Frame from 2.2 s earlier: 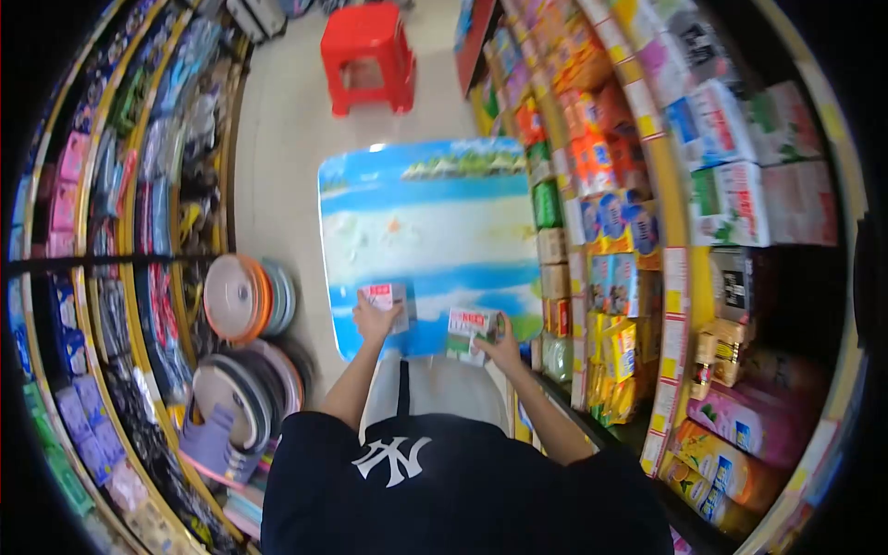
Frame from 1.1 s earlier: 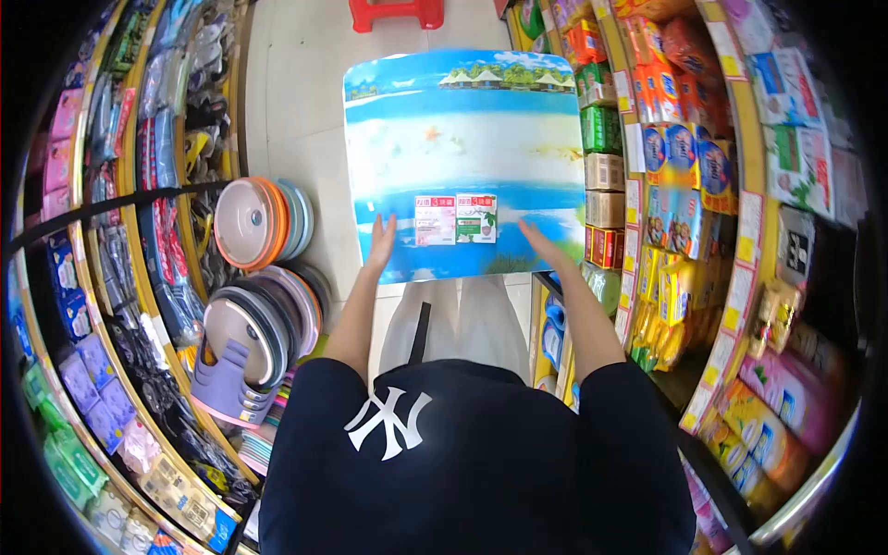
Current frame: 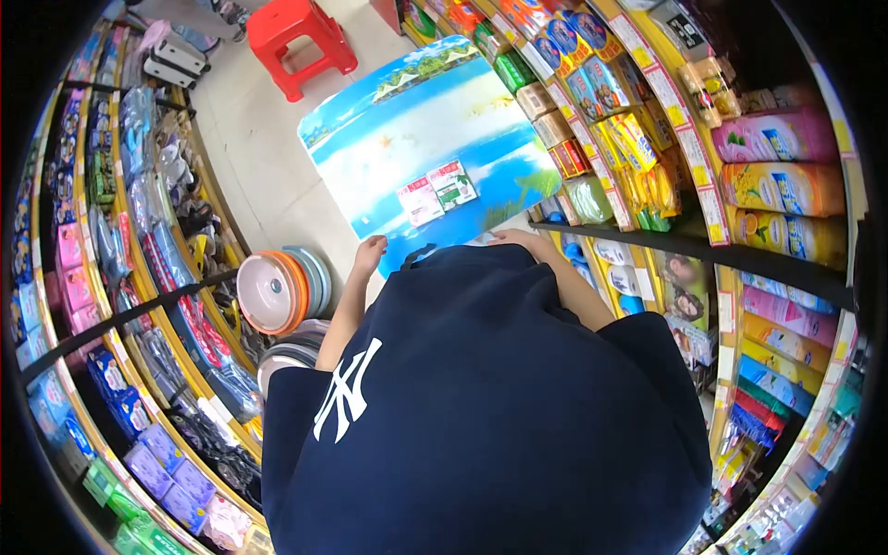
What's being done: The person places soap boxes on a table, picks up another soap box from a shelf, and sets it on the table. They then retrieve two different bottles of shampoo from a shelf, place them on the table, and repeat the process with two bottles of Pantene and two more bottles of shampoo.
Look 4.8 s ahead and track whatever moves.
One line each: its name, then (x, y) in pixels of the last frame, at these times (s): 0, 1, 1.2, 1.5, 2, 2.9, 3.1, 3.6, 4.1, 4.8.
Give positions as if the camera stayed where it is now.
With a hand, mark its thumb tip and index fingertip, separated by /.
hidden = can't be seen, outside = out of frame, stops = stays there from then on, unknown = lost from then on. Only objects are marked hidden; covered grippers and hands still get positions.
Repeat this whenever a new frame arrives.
pink and white Lux soap box: (420, 203) (420, 203) (420, 203) (420, 203) (420, 203) (420, 203) (420, 203) (422, 204) (423, 207) (389, 268)
green and white Lux soap box: (452, 186) (452, 186) (452, 186) (452, 186) (452, 186) (453, 188) (454, 191) (458, 194) (459, 198) (612, 3)
left hand: (386, 239)/(386, 237) (407, 268)/(406, 268) (410, 270)/(407, 269) (414, 267)/(413, 269) (407, 266)/(408, 267) (414, 281)/(414, 285) (403, 227)/(393, 239) (406, 184)/(410, 201) (403, 195)/(416, 202) (381, 257)/(369, 248)
right hand: (490, 241)/(494, 238) (508, 230)/(507, 226) (512, 231)/(512, 226) (517, 230)/(516, 227) (508, 214)/(520, 222) (448, 164)/(448, 179) (455, 171)/(458, 180) (460, 178)/(468, 179) (462, 179)/(467, 184) (682, 27)/(642, 7)

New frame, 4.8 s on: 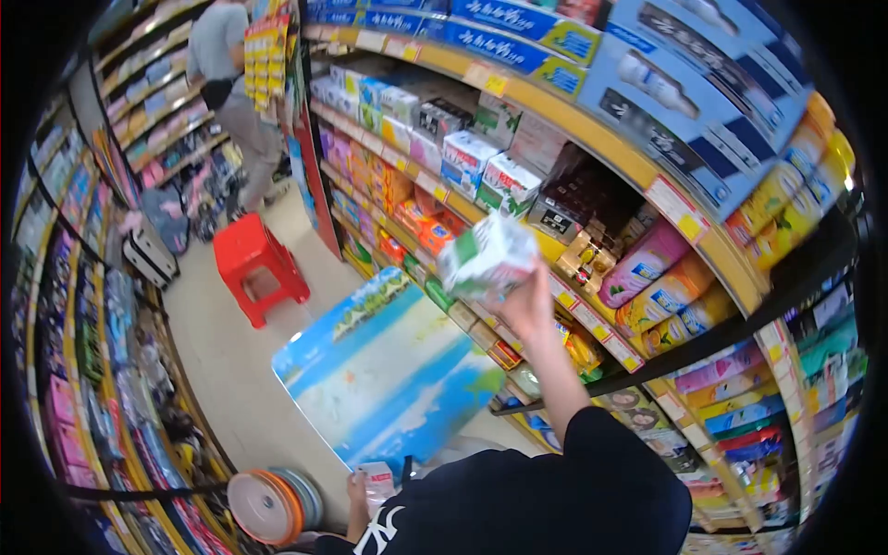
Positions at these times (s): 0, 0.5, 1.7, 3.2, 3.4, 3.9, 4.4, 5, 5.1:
pink and white Lux soap box: (376, 483) (371, 459) (372, 463) (479, 123) stops
green and white Lux soap box: (488, 259) (562, 204) (547, 152) (533, 154) stops
gold soap multipack: (577, 272) (577, 272) (577, 272) (577, 272) (577, 272) (577, 272) (576, 264) (579, 250) (579, 250)
left hand: (367, 475)/(355, 469) (355, 453)/(363, 449) (368, 466)/(358, 458) (458, 91)/(469, 106) (461, 90)/(477, 106) (466, 115)/(459, 115) (356, 435)/(359, 437) (375, 440)/(376, 438) (374, 443)/(373, 441)
right hand: (537, 255)/(511, 246) (608, 220)/(571, 201) (543, 156)/(593, 149) (597, 365)/(607, 349) (586, 363)/(595, 347) (580, 350)/(587, 337) (584, 279)/(579, 259) (594, 246)/(588, 233) (595, 249)/(593, 239)

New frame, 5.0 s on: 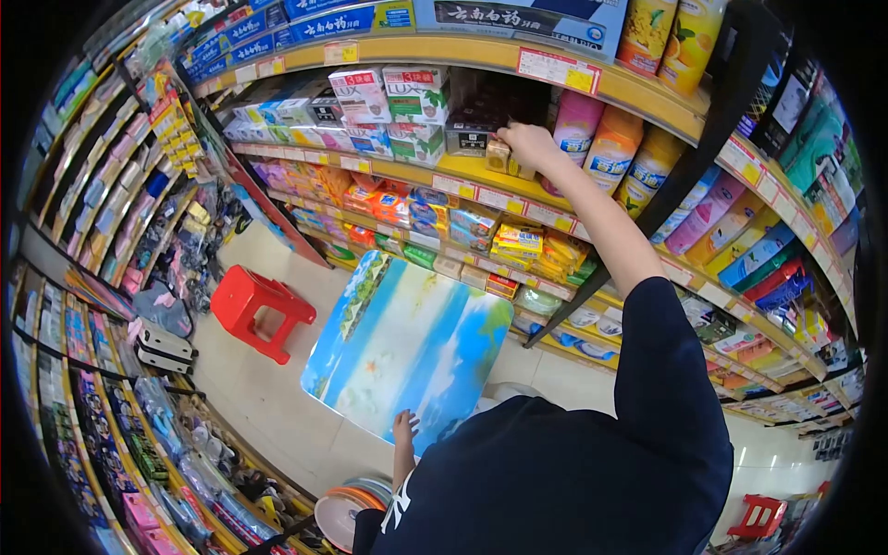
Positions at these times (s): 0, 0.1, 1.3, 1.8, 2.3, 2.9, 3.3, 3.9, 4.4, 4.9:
left hand: (407, 413)/(409, 411) (407, 415)/(408, 414) (424, 442)/(425, 441) (480, 418)/(477, 420) (675, 439)/(669, 440) (710, 412)/(709, 410) (755, 461)/(754, 460) (773, 458)/(770, 459) (803, 452)/(801, 452) (801, 456)/(798, 455)
right hand: (513, 146)/(503, 137) (516, 148)/(511, 140) (521, 178)/(514, 166) (601, 501)/(601, 501) (662, 503)/(660, 500) (702, 523)/(698, 523) (713, 532)/(711, 530) (776, 511)/(774, 512) (764, 516)/(760, 517) (781, 510)/(778, 511)

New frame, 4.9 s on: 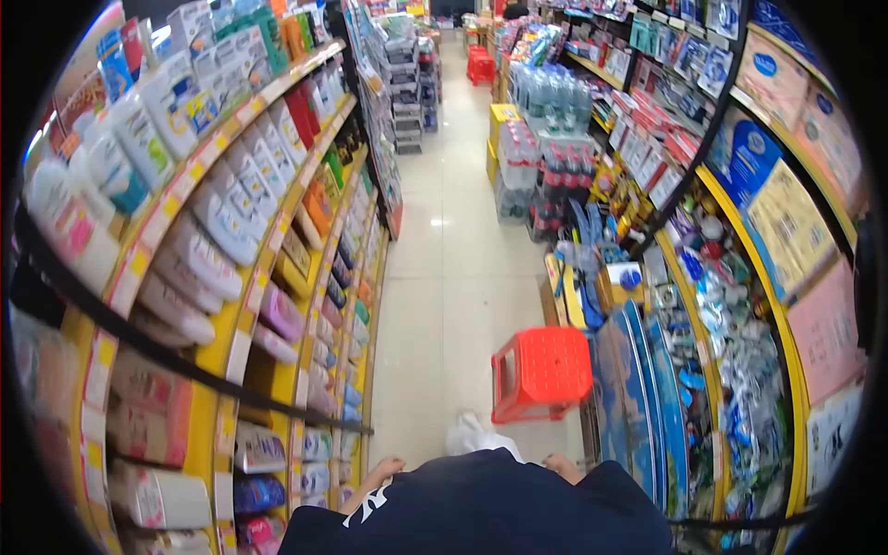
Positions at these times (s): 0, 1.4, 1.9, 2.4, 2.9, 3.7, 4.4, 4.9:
white Head & Shoulders bottle with blue pump: hidden (318, 98) (318, 98) (323, 94) (389, 106) (403, 143) (406, 145) (403, 157)
green pump shampoo bottle: hidden (333, 168) (333, 168) (333, 168) (333, 168) (333, 168) (334, 167) (351, 159)
left hand: (406, 465)/(404, 466) (397, 232)/(397, 237) (406, 205)/(407, 208) (386, 157)/(385, 161) (371, 97)/(377, 97) (398, 130)/(402, 129) (403, 127)/(401, 127) (397, 140)/(397, 139)
right hand: (540, 462)/(540, 461) (485, 205)/(486, 208) (336, 85)/(330, 78) (334, 90)/(328, 84) (397, 91)/(381, 86) (355, 137)/(348, 140) (336, 162)/(330, 153) (351, 141)/(346, 141)

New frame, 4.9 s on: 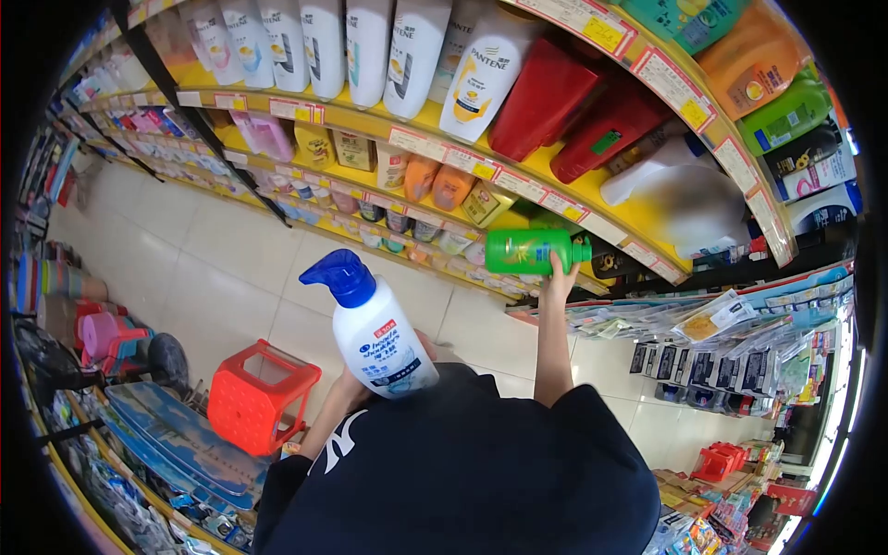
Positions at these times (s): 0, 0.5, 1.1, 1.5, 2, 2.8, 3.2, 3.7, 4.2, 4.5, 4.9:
white Head & Shoulders bottle with blue pump: (380, 340) (329, 318) (192, 396) (115, 324) (76, 297) (49, 260) (41, 238) (29, 223) (30, 212) hidden (37, 185)
green pump shampoo bottle: (531, 253) (461, 316) (251, 272) (135, 223) (82, 228) (49, 226) (44, 214) (38, 203) (37, 195) (39, 183) (43, 170)
left hand: (395, 339)/(421, 341) (320, 307)/(362, 319) (171, 360)/(201, 380) (104, 312)/(115, 304) (67, 292)/(73, 281) (42, 265)/(47, 250) (34, 244)/(40, 231) unknown
right hand: (554, 253)/(571, 248) (485, 281)/(451, 269) (222, 240)/(203, 261) (120, 207)/(110, 229) (72, 222)/(70, 241) (43, 225)/(43, 235) (41, 205)/(38, 220) (37, 193)/(33, 206) (36, 188)/(33, 198) (39, 176)/(36, 186) (43, 164)/(40, 172)

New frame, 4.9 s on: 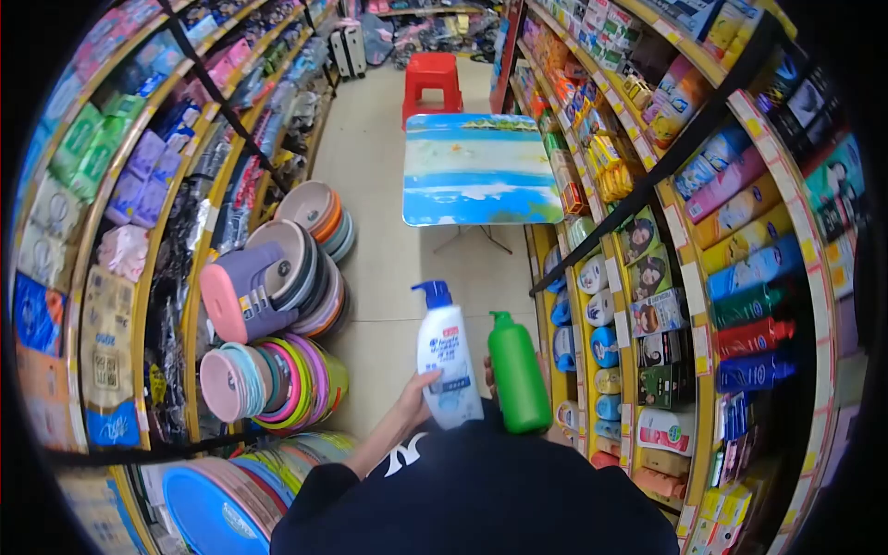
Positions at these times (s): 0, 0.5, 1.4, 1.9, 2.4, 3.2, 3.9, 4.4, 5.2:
white Head & Shoulders bottle with blue pump: (447, 361) (452, 204) (460, 165) (467, 167) (463, 173) stops
green pump shampoo bottle: (518, 375) (519, 230) (495, 175) (491, 175) stops
left hand: (436, 372)/(453, 361) (448, 204)/(455, 204) (466, 160)/(459, 165) (473, 164)/(466, 168) (463, 174)/(450, 170) (404, 204)/(403, 211) (428, 188)/(426, 196) stops
right hand: (536, 350)/(504, 349) (536, 210)/(507, 209) (491, 161)/(504, 161) (492, 163)/(503, 163) (487, 159)/(497, 161) (538, 205)/(535, 212) (518, 198)/(519, 203) (520, 193)/(520, 199) (528, 194)/(521, 198)

